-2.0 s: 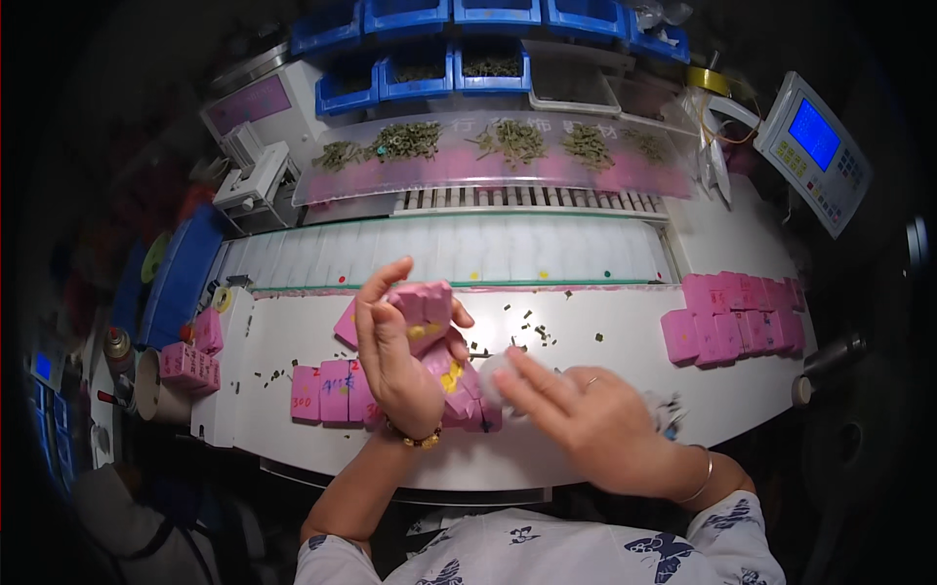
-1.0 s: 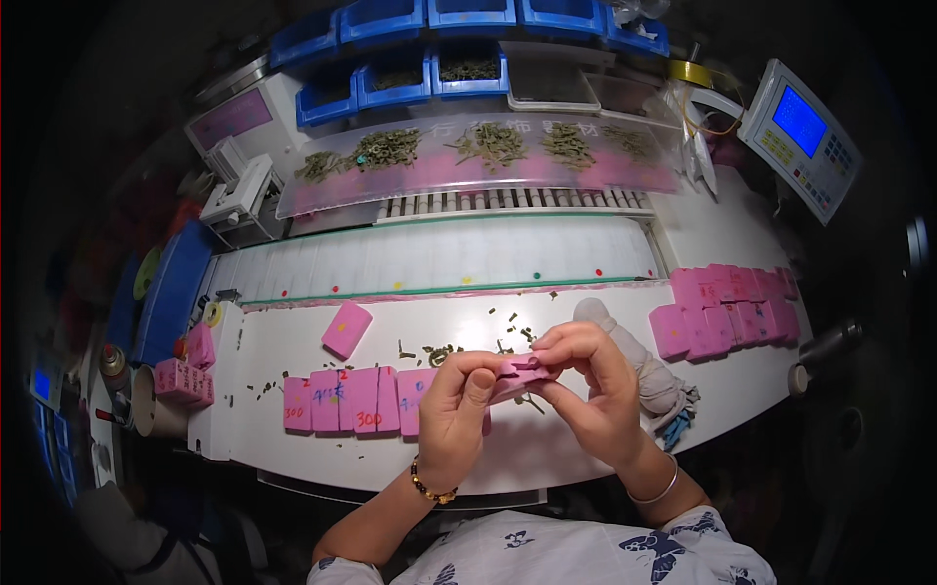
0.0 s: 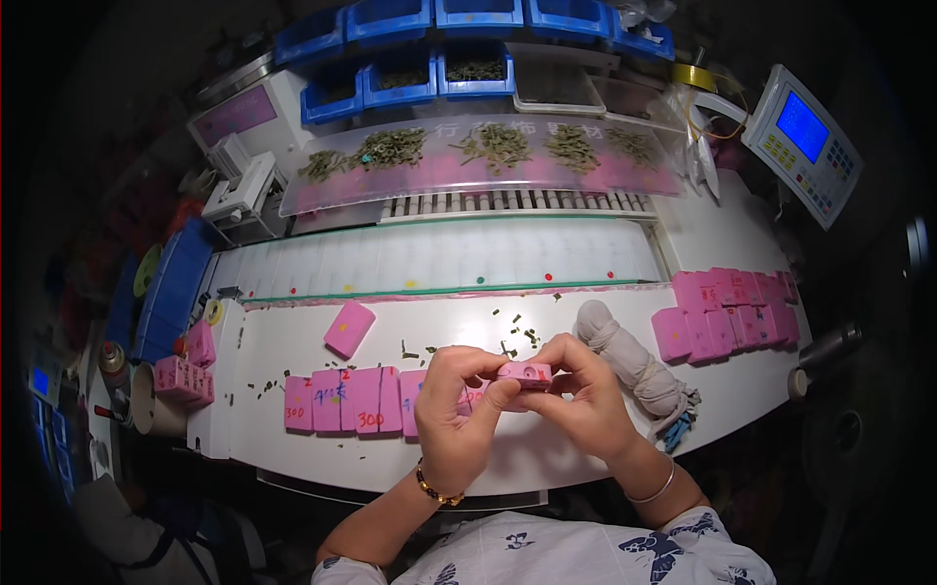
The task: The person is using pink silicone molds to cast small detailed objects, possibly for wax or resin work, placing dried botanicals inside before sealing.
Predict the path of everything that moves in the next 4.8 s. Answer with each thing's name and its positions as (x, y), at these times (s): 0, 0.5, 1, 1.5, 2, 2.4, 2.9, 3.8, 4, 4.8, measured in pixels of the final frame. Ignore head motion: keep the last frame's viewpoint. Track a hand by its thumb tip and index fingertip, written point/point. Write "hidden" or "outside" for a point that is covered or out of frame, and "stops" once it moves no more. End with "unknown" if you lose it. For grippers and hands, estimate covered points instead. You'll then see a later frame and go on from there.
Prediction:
pink silicone mold with twin yellow cavities: (524, 376) (513, 353) (348, 252) (259, 264) (259, 264) (259, 264) (259, 264) (259, 264) (259, 264) hidden
small plain pink silicone mold: (348, 329) (348, 329) (348, 329) (345, 327) (358, 282) (315, 248) (280, 258) stops
pink silicone mold marked 200: (474, 413) (474, 413) (474, 413) (474, 413) (470, 411) (469, 410) (517, 390) (545, 375) (539, 395) (514, 419)
thin black rubber band: hidden hidden (471, 409) (471, 409) (470, 395) (487, 392) (513, 387) (531, 375) hidden hidden
left hand: (511, 380)/(501, 364) (522, 382)/(501, 354) (370, 264)/(353, 255) (357, 348)/(341, 320) (376, 302)/(359, 291) (339, 259)/(317, 256) (509, 403)/(520, 374) (528, 402)/(526, 400) (496, 391)/(524, 391) (520, 447)/(499, 411)
right hand: (516, 394)/(530, 374) (533, 349)/(539, 337) (506, 410)/(497, 374) (509, 422)/(505, 385) (489, 449)/(473, 401) (486, 434)/(474, 389) (508, 425)/(529, 337) (539, 383)/(518, 348) (548, 379)/(513, 364) (523, 444)/(509, 391)

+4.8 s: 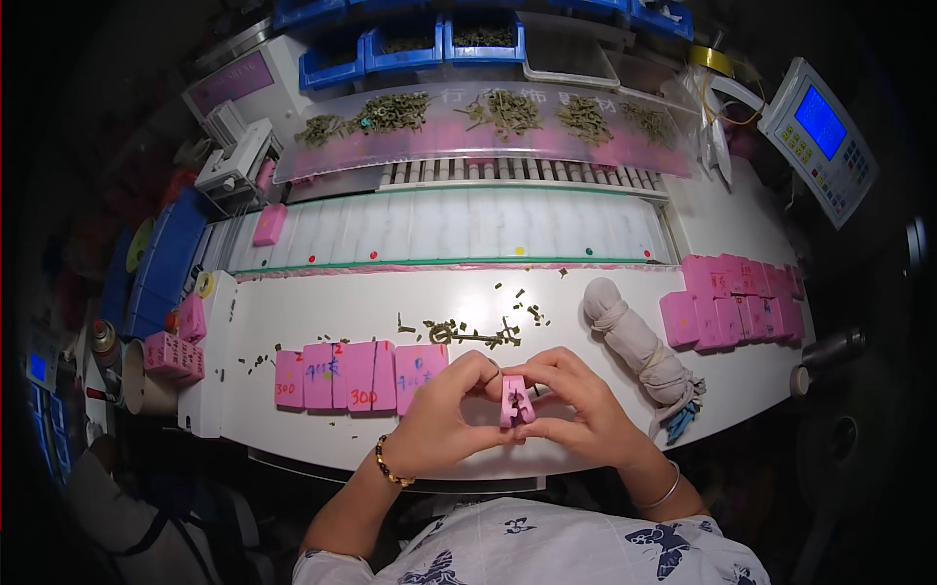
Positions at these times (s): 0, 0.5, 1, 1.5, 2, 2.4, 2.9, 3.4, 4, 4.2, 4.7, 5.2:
pink silicone mold marked 200: (515, 402) (538, 359) (541, 361) (519, 378) (503, 377) (498, 372) (517, 412) (512, 416) (513, 422) (518, 422) (507, 295) (519, 111)
pink mold half with yellow cavity: hidden (467, 356) (496, 400) hidden hidden hidden hidden hidden hidden hidden (498, 394) (498, 394)
slender olive wax casting: hidden (534, 359) (538, 367) (513, 390) (499, 391) (508, 385) (536, 362) (502, 365) (501, 363) (508, 371) hidden hidden
left hand: (520, 431)/(500, 392) (477, 367)/(469, 335) (498, 369)/(491, 364) (495, 338)/(535, 365) (490, 337)/(517, 363) (479, 332)/(499, 358) (525, 370)/(520, 358) (511, 370)/(509, 373) (517, 371)/(514, 370) (521, 378)/(513, 376) (509, 246)/(498, 243) (519, 91)/(504, 99)
right hand: (523, 428)/(511, 371) (560, 359)/(538, 319) (560, 362)/(548, 316) (533, 384)/(524, 339) (506, 406)/(516, 340) (507, 405)/(512, 364) (553, 342)/(552, 329) (550, 351)/(553, 327) (537, 382)/(536, 364) (539, 375)/(542, 367) (572, 344)/(570, 343) (577, 352)/(577, 323)

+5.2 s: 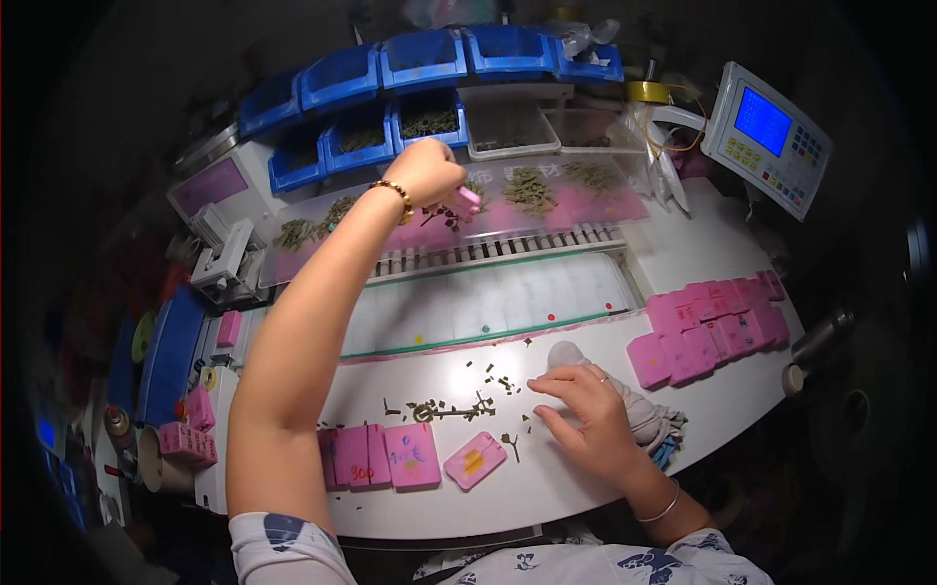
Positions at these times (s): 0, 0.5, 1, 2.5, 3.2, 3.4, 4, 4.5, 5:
pink silicone mold marked 200: (464, 196) (449, 150) (454, 367) (477, 453) (491, 461) (491, 472) (504, 452) (498, 466) (496, 480)
grey cloth powder pouch: (625, 402) (610, 394) (598, 393) (610, 401) stops
thin black rubber band: hidden hidden hidden (447, 439) (444, 459) (461, 459) (466, 457) (515, 457) (514, 461)
left hand: (461, 177)/(449, 187) (432, 121)/(455, 132) (448, 311)/(467, 338) (492, 474)/(470, 451) (504, 488)/(472, 461) (492, 487)/(481, 469) (482, 480)/(485, 435) (482, 484)/(478, 458) (478, 503)/(485, 475)
right hand: (544, 412)/(538, 387) (575, 402)/(574, 370) (597, 407)/(568, 362) (609, 412)/(577, 377) (518, 469)/(512, 444) (518, 481)/(504, 459) (522, 471)/(515, 443) (521, 479)/(516, 450) (522, 487)/(518, 454)

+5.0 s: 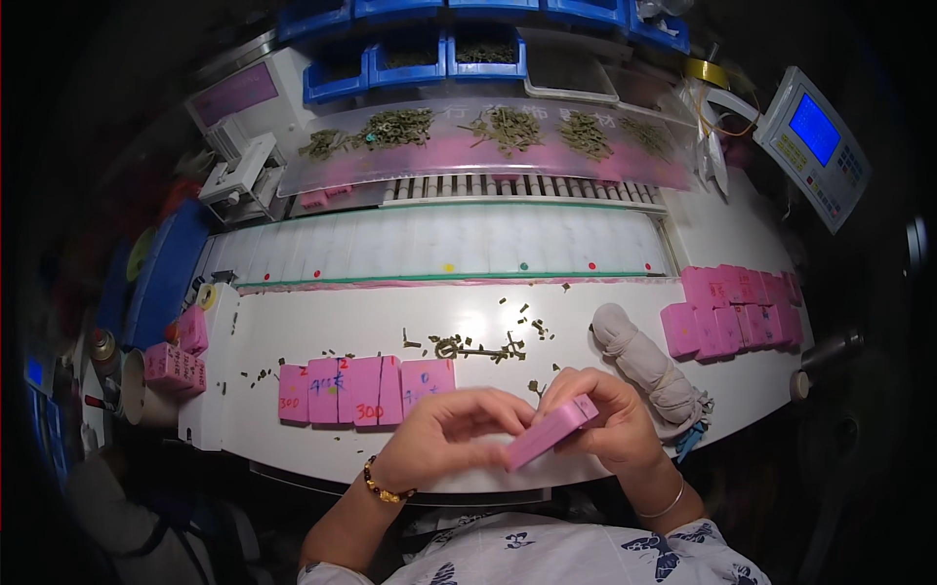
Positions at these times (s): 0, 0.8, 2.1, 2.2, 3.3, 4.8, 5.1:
pink silicone mold marked 200: (550, 430) (375, 224) (228, 251) stops
pink silicone mold with round green cavity: (426, 386) (420, 397) (490, 388) (491, 386) (487, 413) (474, 391) (472, 390)
thin black rubber band: (574, 409) (375, 222) (307, 237) (307, 237) (307, 237) hidden hidden
round olive wax casting: hidden hidden (474, 394) (474, 393) (485, 414) (485, 406) (484, 407)
left hand: (507, 457)/(519, 425) (396, 239)/(370, 234) (501, 442)/(484, 346) (503, 437)/(480, 344) (453, 362)/(483, 377) (426, 342)/(453, 338) (422, 342)/(451, 343)
right hand: (555, 444)/(559, 405) (441, 428)/(418, 363) (521, 417)/(516, 352) (521, 410)/(516, 348) (498, 410)/(497, 386) (501, 406)/(496, 390) (497, 404)/(496, 394)

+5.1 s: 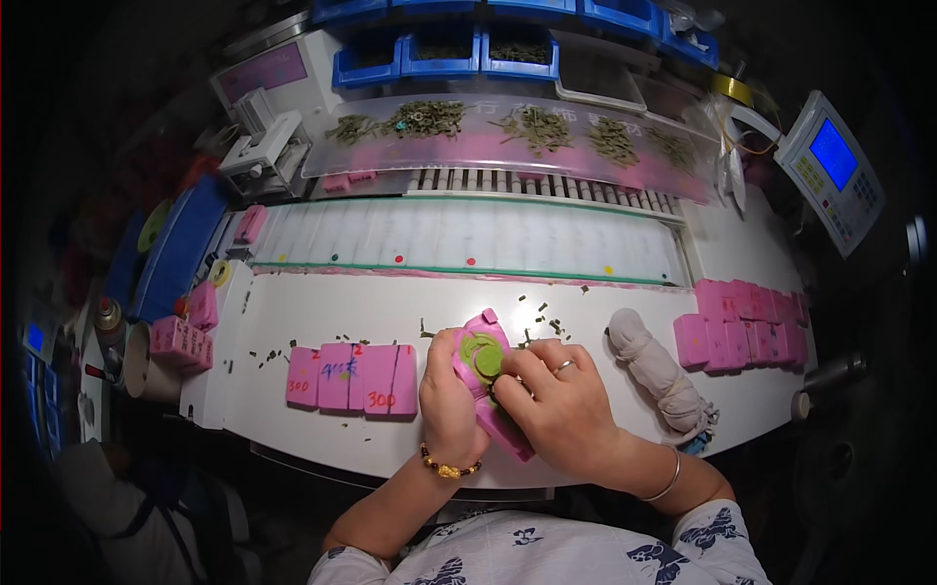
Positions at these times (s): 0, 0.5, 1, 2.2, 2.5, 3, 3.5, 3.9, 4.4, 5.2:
pink silicone mold with round green cavity: (489, 383) (482, 379) (480, 344) (505, 421) (505, 462) (509, 442) (387, 386) (251, 245) (566, 379) (535, 381)
grey cloth powder pouch: (659, 373) (659, 373) (659, 373) (659, 373) (659, 373) (659, 373) (659, 373) (659, 373) (659, 373) (713, 321)
round olive wax casting: (499, 401) (492, 390) (484, 377) (523, 357) (522, 367) (505, 386) (383, 317) hidden hidden hidden
left hand: (441, 332)/(470, 335) (438, 337)/(489, 338) (435, 303)/(489, 315) (504, 364)/(501, 346) (518, 377)/(532, 381) (522, 396)/(520, 393) (389, 331)/(391, 325) (223, 227)/(250, 203) (531, 342)/(578, 352) (505, 315)/(556, 352)
right hand: (513, 399)/(513, 388) (504, 410)/(507, 400) (503, 399)/(508, 393) (557, 371)/(562, 360) (560, 394)/(556, 379) (538, 409)/(541, 403) (569, 391)/(578, 388) (554, 401)/(556, 377) (564, 416)/(553, 390) (694, 355)/(727, 301)

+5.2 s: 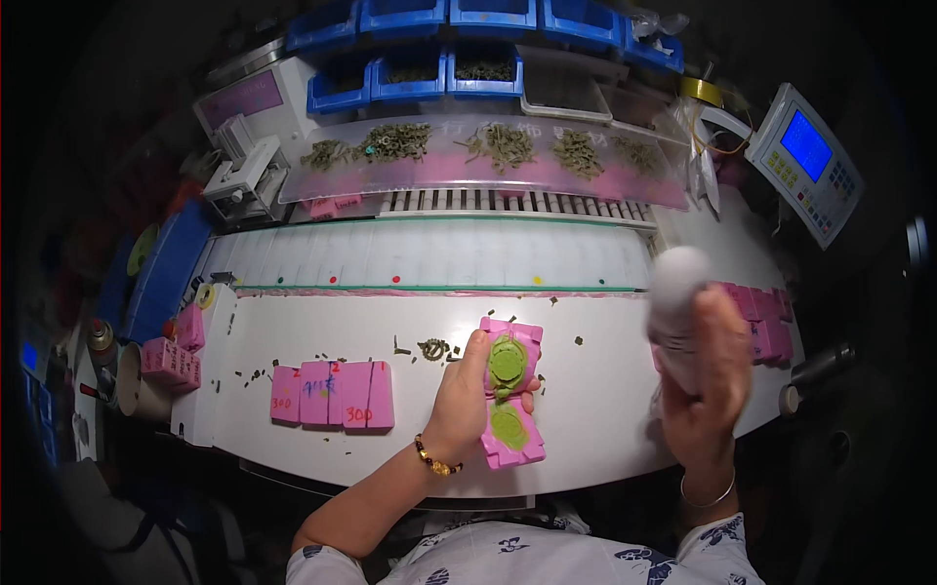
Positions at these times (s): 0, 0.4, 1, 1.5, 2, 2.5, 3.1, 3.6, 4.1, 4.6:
pink silicone mold with round green cavity: (509, 392) (488, 387) (486, 345) (457, 367) (522, 409) (532, 384) (519, 386) (483, 369) (309, 252) (274, 248)
banded pink silicone mold marked 300 and 1: (367, 395) (367, 395) (367, 395) (367, 395) (367, 395) (367, 395) (367, 395) (367, 395) (367, 395) (413, 416)
grey cloth powder pouch: (679, 325) (581, 362) (546, 408) (566, 406) (637, 371) stops
left hand: (477, 328)/(530, 362) (442, 324)/(505, 358) (392, 350)/(456, 308) (395, 336)/(432, 305) (460, 345)/(524, 354) (490, 372)/(513, 368) (499, 393)/(493, 363) (476, 381)/(443, 346) (321, 267)/(298, 254) (339, 216)/(328, 207)
right hand: (666, 360)/(691, 304) (588, 380)/(551, 337) (545, 434)/(499, 407) (566, 425)/(520, 389) (512, 414)/(522, 362) (536, 388)/(531, 365) (527, 403)/(532, 370) (484, 387)/(491, 352) (390, 411)/(387, 347) (433, 444)/(412, 380)

